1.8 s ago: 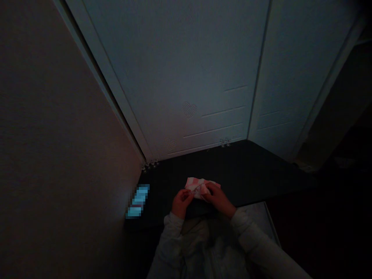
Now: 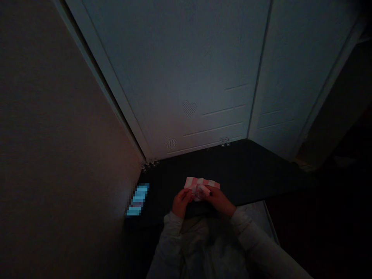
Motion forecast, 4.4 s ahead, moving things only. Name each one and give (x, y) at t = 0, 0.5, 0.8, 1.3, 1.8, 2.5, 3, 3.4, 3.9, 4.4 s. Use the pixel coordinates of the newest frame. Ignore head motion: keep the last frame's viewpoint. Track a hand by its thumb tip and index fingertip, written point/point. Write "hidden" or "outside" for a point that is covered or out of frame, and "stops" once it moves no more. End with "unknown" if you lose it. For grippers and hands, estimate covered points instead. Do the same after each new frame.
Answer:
left hand: (191, 192)/(192, 191) (186, 190)/(186, 188) (186, 191)/(187, 188) (187, 191)/(189, 190) (189, 193)/(191, 192) (188, 192)/(191, 190) (189, 192)/(191, 190) (187, 191)/(188, 189) stops
right hand: (200, 195)/(197, 192) (207, 193)/(200, 188) (204, 193)/(198, 186) (202, 197)/(196, 190) (200, 199)/(193, 195) (203, 198)/(197, 194) (206, 196)/(197, 193) (203, 201)/(195, 190) (201, 193)/(198, 195) (201, 201)/(196, 191)

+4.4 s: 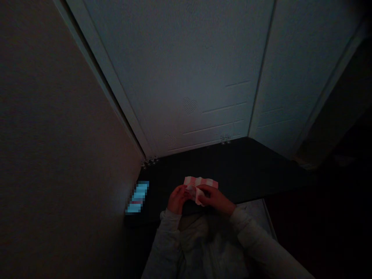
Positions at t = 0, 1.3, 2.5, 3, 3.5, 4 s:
left hand: (184, 188)/(186, 187) (189, 191)/(191, 188) (190, 195)/(189, 187) (187, 189)/(187, 185) stops

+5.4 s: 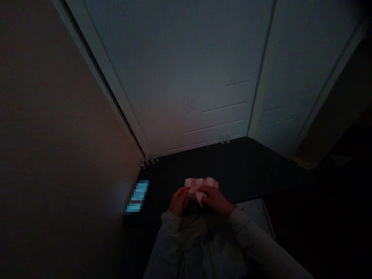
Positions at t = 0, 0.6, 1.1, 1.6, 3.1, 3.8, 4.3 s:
right hand: (203, 198)/(197, 195) (203, 198)/(198, 194) (204, 199)/(197, 194) (204, 195)/(198, 189) (203, 196)/(197, 193) (204, 194)/(198, 194) (203, 187)/(197, 190)

